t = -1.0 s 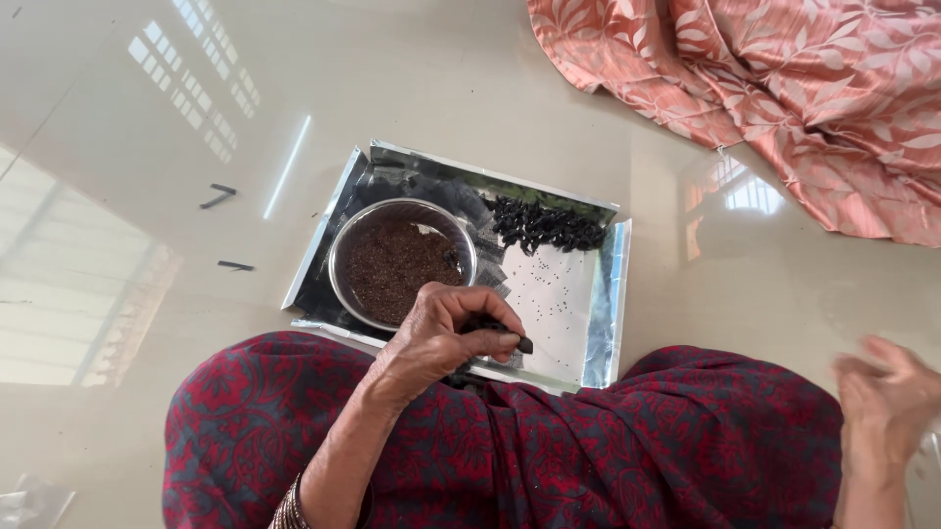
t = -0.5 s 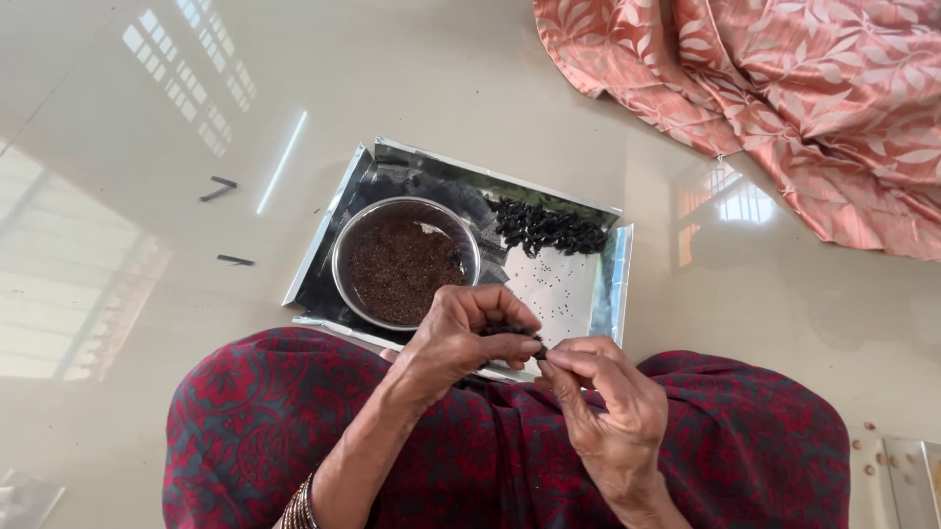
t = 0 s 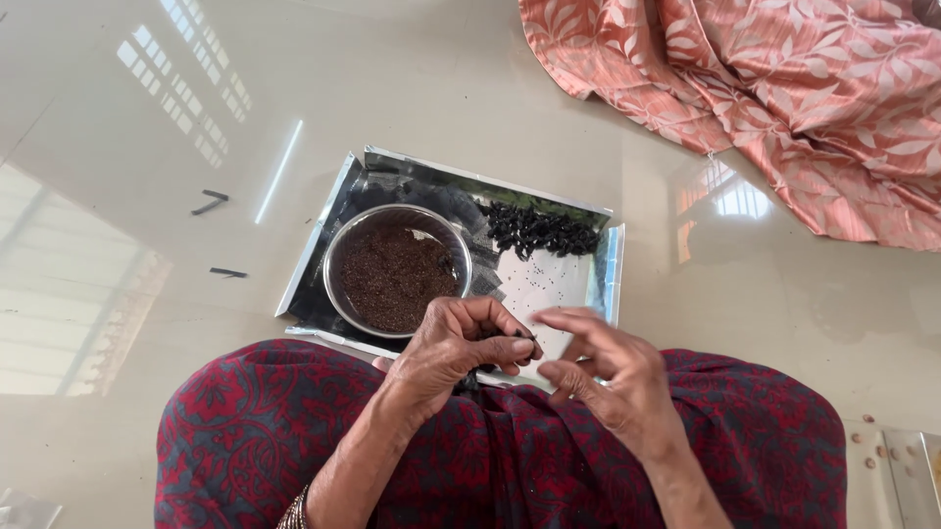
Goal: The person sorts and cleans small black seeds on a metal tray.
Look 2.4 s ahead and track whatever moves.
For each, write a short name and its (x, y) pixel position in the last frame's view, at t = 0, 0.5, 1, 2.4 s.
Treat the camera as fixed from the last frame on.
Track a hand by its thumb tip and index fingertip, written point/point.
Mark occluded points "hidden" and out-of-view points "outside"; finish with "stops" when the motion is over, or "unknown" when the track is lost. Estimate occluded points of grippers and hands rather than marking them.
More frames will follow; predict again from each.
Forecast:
right hand: (541, 361)/(540, 334) (599, 327)/(578, 331) (595, 328)/(574, 334) (609, 338)/(596, 315)

